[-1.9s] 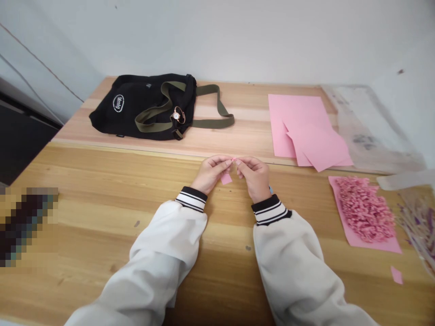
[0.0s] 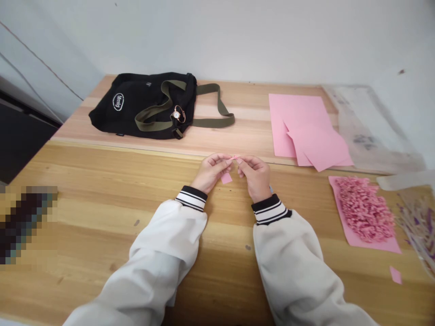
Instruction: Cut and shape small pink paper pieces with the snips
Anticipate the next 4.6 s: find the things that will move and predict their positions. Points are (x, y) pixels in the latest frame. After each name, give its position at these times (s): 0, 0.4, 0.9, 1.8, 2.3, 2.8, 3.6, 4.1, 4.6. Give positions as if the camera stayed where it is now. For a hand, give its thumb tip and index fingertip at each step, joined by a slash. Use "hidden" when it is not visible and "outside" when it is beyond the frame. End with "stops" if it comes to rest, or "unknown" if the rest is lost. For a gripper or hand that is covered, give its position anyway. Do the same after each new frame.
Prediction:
small rolled pink paper piece: (234, 158) (234, 158) (236, 158) outside (385, 228) (375, 225) (379, 225) hidden hidden
left hand: (235, 161)/(230, 159) (235, 162)/(230, 159) (230, 156)/(228, 158) (228, 156)/(226, 158) (228, 155)/(228, 158) (227, 155)/(228, 158) (226, 154)/(228, 159) (227, 154)/(227, 158) (213, 146)/(219, 153)
right hand: (236, 159)/(237, 160) (236, 159)/(237, 160) (238, 157)/(238, 160) outside (388, 231)/(385, 230) (375, 227)/(371, 226) (378, 228)/(374, 226) outside unknown

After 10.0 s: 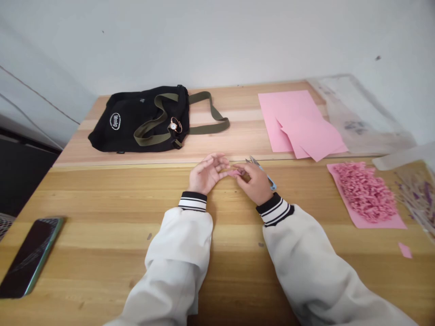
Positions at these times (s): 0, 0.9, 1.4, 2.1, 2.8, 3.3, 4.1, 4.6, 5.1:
left hand: (214, 159)/(222, 156) (239, 170)/(235, 173) (237, 170)/(233, 173) (237, 171)/(232, 174) (239, 168)/(235, 174) (240, 169)/(235, 175) (241, 172)/(231, 178) (237, 168)/(233, 173) (236, 168)/(232, 170)
right hand: (235, 174)/(231, 169) (238, 169)/(237, 176) (247, 162)/(247, 177) (250, 162)/(249, 177) (240, 169)/(240, 186) (240, 167)/(240, 176) (240, 167)/(241, 177) (241, 166)/(243, 177) (241, 167)/(246, 168)

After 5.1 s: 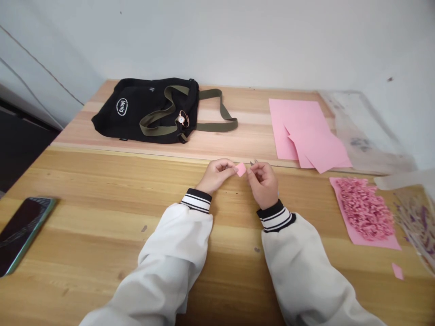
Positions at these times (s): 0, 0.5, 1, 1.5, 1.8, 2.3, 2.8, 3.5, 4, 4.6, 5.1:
small pink paper square: (241, 169) (235, 155) (235, 155) (236, 158) (237, 163) (237, 169) (238, 169) (238, 170) (226, 156) (227, 159) (227, 159)
blue-handled thread snips: (263, 174) (260, 173) (263, 174) (260, 170) (252, 165) (250, 165) (251, 164) (252, 164) (243, 168) (240, 171) (239, 170)
left hand: (241, 169)/(236, 172) (233, 159)/(230, 161) (233, 159)/(230, 162) (232, 160)/(230, 163) (235, 164)/(233, 169) (235, 166)/(231, 168) (235, 166)/(231, 168) (240, 167)/(233, 172) (227, 157)/(222, 160) (228, 159)/(220, 163) (234, 161)/(229, 161)
right hand: (245, 170)/(250, 171) (258, 174)/(257, 168) (263, 181)/(264, 179) (245, 160)/(251, 166) (238, 164)/(244, 165) (237, 170)/(246, 170) (240, 167)/(245, 168) (240, 166)/(247, 170) (246, 154)/(232, 170) (235, 164)/(230, 167) (234, 165)/(232, 168)

